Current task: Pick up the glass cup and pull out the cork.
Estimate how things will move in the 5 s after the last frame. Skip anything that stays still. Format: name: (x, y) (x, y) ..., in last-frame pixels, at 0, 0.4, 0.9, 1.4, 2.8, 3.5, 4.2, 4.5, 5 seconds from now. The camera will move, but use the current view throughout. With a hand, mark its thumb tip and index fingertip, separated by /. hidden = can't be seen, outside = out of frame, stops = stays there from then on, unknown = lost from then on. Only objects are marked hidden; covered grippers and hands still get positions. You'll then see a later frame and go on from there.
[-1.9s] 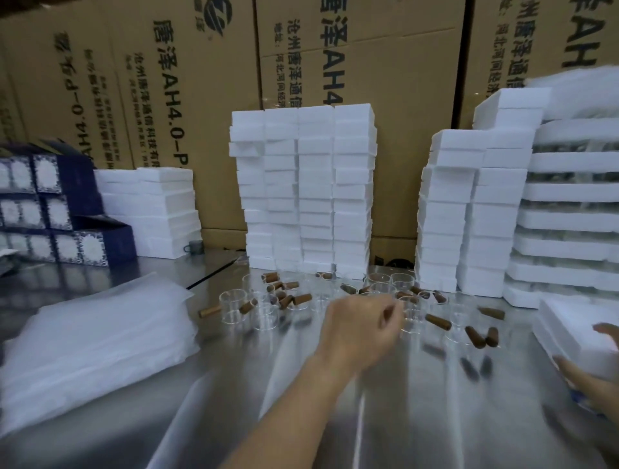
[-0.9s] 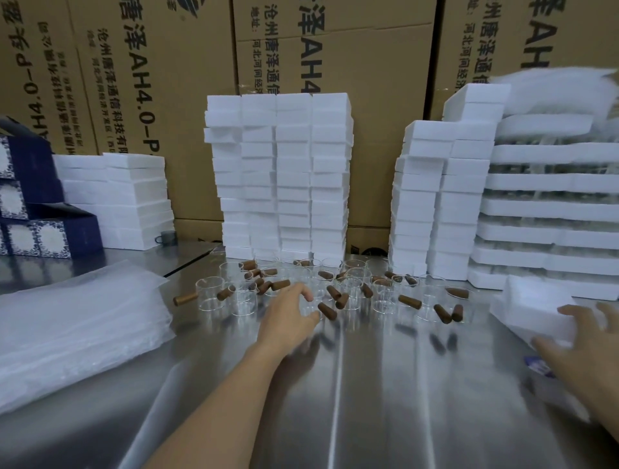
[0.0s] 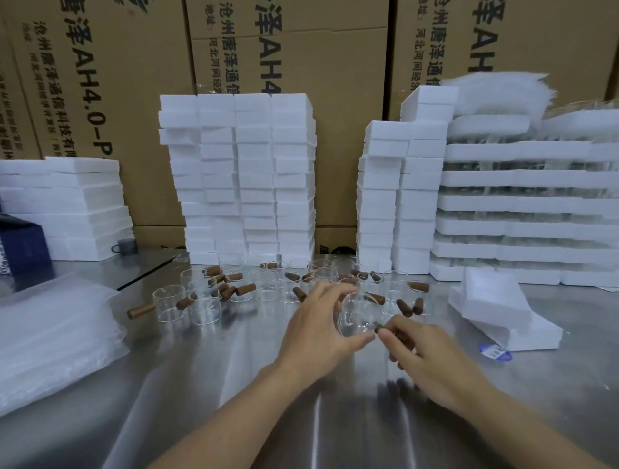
glass cup with wooden handle: (357, 314) (367, 268) (363, 262) (366, 261) (380, 280) (377, 289) (377, 304) (352, 291) (370, 298)
left hand: (378, 332)/(359, 285) (378, 287)/(347, 238) (382, 281)/(343, 232) (383, 278)/(352, 231) (362, 275)/(393, 301) (368, 277)/(373, 297) (369, 286)/(383, 309) (365, 282)/(352, 289) (189, 225)/(194, 212)
right hand: (381, 331)/(380, 341) (396, 297)/(386, 298) (403, 287)/(400, 280) (404, 279)/(382, 309) (384, 309)/(403, 260) (381, 316)/(395, 273) (372, 321)/(390, 281) (382, 313)/(392, 321) (383, 324)/(371, 321)

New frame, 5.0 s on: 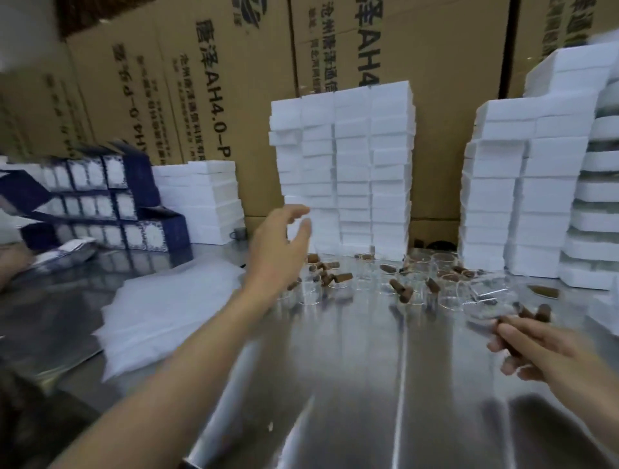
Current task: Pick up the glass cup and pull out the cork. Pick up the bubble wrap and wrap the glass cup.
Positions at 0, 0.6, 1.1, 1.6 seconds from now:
glass cup with wooden handle: (486, 298) (515, 300) (543, 304) (545, 291)
bubble wrap pouch: (169, 308) (260, 211) (481, 374) (431, 361)
left hand: (308, 218)/(311, 207) (242, 197)/(242, 215) (488, 351)/(473, 341) (497, 347)/(477, 357)
right hand: (502, 327)/(487, 323) (526, 331)/(514, 336) (556, 320)/(540, 327) (551, 314)/(538, 321)

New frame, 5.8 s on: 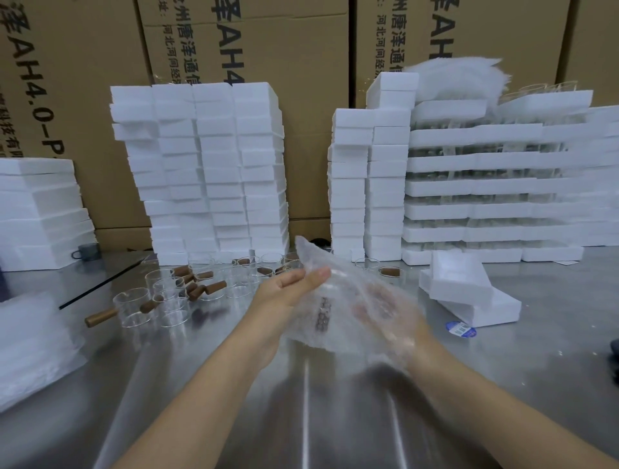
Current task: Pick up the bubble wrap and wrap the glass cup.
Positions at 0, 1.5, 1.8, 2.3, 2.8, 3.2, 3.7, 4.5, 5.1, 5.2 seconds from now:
bubble wrap pouch: (348, 305) (338, 299) (334, 300) (337, 300) (336, 305) (333, 305) (339, 309) (339, 308) (343, 292) (341, 292)
left hand: (330, 269)/(326, 273) (334, 276)/(333, 278) (335, 276)/(336, 282) (335, 275)/(335, 283) (337, 273)/(344, 286) (338, 270)/(345, 289) (345, 273)/(351, 293) (342, 277)/(346, 296) (345, 277)/(343, 292) (352, 287)/(346, 294)
right hand: (360, 305)/(356, 292) (369, 273)/(356, 278) (355, 288)/(356, 292) (375, 290)/(369, 282) (360, 293)/(371, 282) (356, 302)/(343, 292) (358, 297)/(359, 299) (348, 325)/(330, 298) (367, 295)/(373, 279) (373, 292)/(374, 282)

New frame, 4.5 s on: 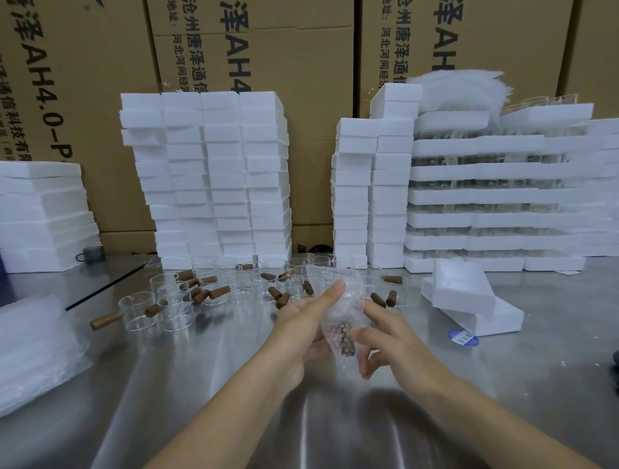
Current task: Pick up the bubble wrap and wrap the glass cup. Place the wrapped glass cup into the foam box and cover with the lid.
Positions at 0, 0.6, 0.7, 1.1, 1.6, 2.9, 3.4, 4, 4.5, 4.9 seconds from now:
glass cup with wooden handle: (342, 311) (351, 300) (349, 299) (346, 325) (297, 283) (335, 326) (335, 326) (342, 329) (335, 326) (337, 326)
bubble wrap pouch: (342, 314) (347, 299) (345, 298) (346, 327) (300, 276) (342, 325) (341, 325) (349, 328) (341, 327) (343, 326)
white foam box base: (462, 285) (462, 285) (462, 285) (462, 285) (456, 283) (346, 351) (347, 351) (354, 352) stops
white foam box lid: (489, 317) (489, 317) (489, 317) (489, 317) (489, 317) (489, 317) (489, 317) (489, 317) (460, 301) (457, 298)
left hand: (347, 284)/(350, 302) (349, 284)/(347, 298) (357, 294)/(350, 301) (373, 333)/(367, 318) (298, 270)/(314, 275) (338, 334)/(335, 301) (340, 319)/(343, 291) (347, 320)/(351, 318) (340, 304)/(340, 290) (345, 325)/(341, 307)
right hand: (352, 332)/(334, 305) (371, 303)/(376, 286) (377, 300)/(377, 289) (374, 311)/(356, 304) (444, 309)/(451, 282) (364, 342)/(387, 346) (366, 321)/(372, 333) (367, 323)/(364, 328) (459, 325)/(472, 305) (463, 317)/(473, 308)

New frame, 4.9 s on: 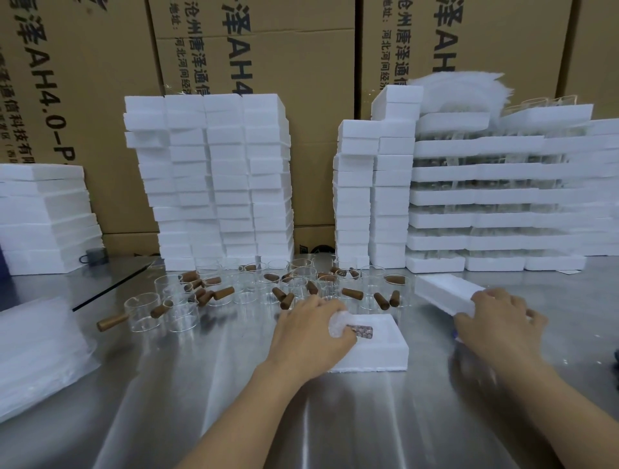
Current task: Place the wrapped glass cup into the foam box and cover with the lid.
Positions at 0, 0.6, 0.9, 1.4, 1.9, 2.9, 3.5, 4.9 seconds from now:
white foam box base: (358, 349) (352, 351) (352, 351) (352, 351) (350, 355) (345, 355) (344, 354) (334, 339)
white foam box lid: (461, 298) (382, 285) (376, 293) (360, 313) (354, 318) (341, 308) (338, 307) (331, 291)
left hand: (349, 325)/(346, 307) (321, 272)/(323, 251) (319, 275)/(324, 284) (309, 306)/(305, 309) (299, 300)/(305, 296) (302, 291)/(307, 288) (301, 290)/(301, 301) (296, 282)/(303, 293)
right hand: (466, 317)/(476, 308) (427, 266)/(429, 290) (428, 257)/(404, 269) (395, 300)/(392, 296) (389, 297)/(388, 297) (382, 360)/(381, 300) (382, 367)/(380, 298) (377, 341)/(379, 283)

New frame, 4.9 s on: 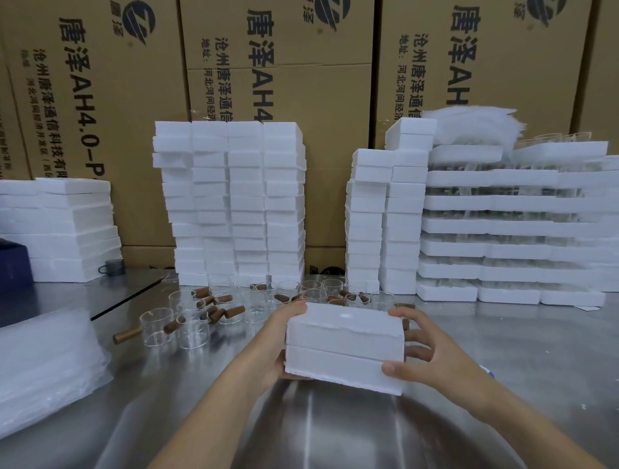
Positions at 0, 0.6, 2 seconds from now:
white foam box base: (343, 368) (345, 373) (373, 393)
white foam box lid: (345, 330) (345, 333) (390, 353)
left hand: (306, 306)/(313, 317) (325, 325)/(322, 328) (368, 315)/(357, 269)
right hand: (385, 372)/(389, 312) (383, 374)/(386, 315) (394, 341)/(385, 331)

